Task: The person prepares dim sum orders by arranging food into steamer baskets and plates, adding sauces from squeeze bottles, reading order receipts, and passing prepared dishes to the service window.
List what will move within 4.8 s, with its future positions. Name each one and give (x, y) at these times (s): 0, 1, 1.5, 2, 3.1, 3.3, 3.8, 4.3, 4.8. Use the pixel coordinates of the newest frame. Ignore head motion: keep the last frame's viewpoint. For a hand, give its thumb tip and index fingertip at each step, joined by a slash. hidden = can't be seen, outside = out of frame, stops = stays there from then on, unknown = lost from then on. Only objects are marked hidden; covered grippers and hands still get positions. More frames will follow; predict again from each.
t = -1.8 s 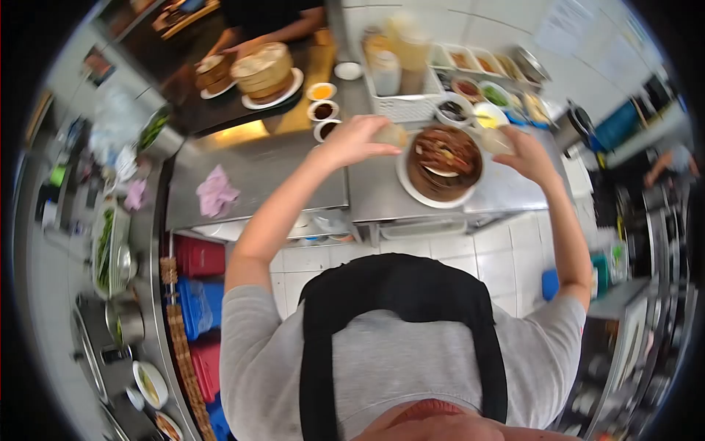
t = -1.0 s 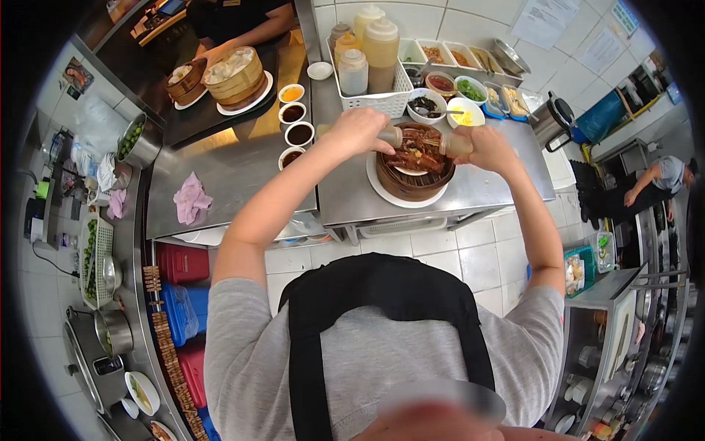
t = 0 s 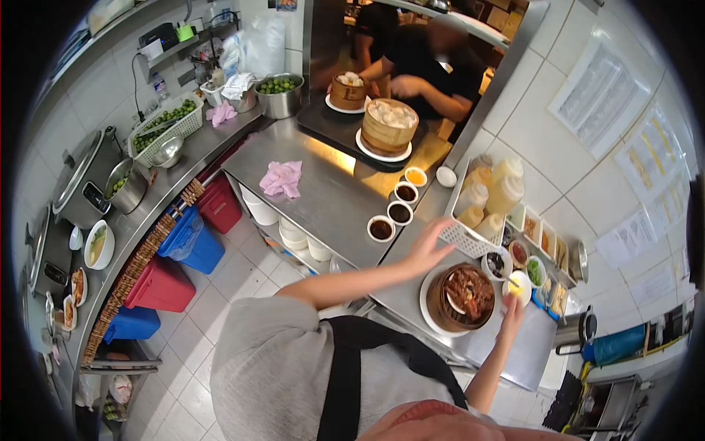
bamboo steamer of chicken feet on a plate: (459, 298) (336, 239) (221, 173) (260, 164) (267, 154) stops
pink cleaning cloth: (281, 179) (281, 179) (281, 179) (281, 179) (193, 211) (159, 187) (150, 186) (156, 185) (156, 185)
left hand: (454, 247)/(454, 224) (297, 223)/(308, 208) (194, 169)/(197, 164) (234, 152)/(239, 149) (197, 211)/(195, 202) (166, 242)/(166, 237) (118, 266)/(121, 262) (164, 257)/(171, 251) (258, 310)/(259, 300)
right hand: (514, 294)/(511, 289) (389, 239)/(382, 231) (251, 154)/(253, 155) (288, 154)/(294, 159) (179, 189)/(179, 188) (150, 176)/(151, 172) (144, 200)/(144, 183) (319, 346)/(326, 350) (446, 345)/(451, 347)

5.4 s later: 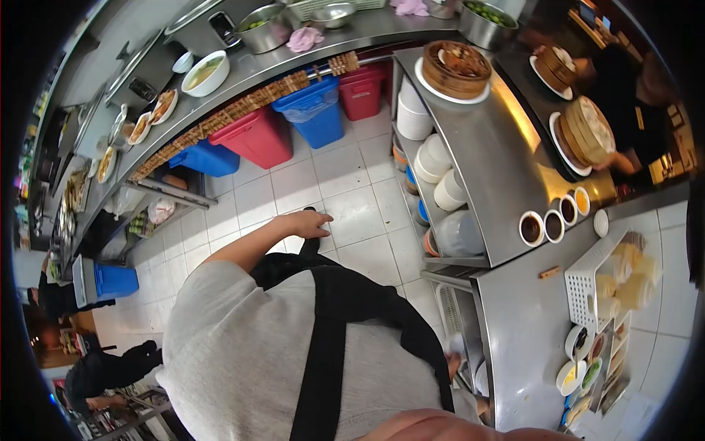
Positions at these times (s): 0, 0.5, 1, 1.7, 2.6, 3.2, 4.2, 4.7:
round white plate: hidden (463, 372) (410, 175) (511, 125) (511, 125) (511, 125) (511, 125) (507, 135)
white paper napkin: hidden hidden hidden hidden hidden (460, 67) (512, 140) (493, 111)
left hand: (328, 234)/(330, 218) (283, 99)/(289, 98) (354, 88)/(367, 92) (417, 62)/(423, 72) (449, 20)/(460, 21) (450, 47)/(464, 59) (491, 135)/(507, 129) (471, 118)/(486, 97)
right hand: (450, 349)/(451, 349) (442, 383)/(445, 385) (429, 233)/(459, 242) unknown

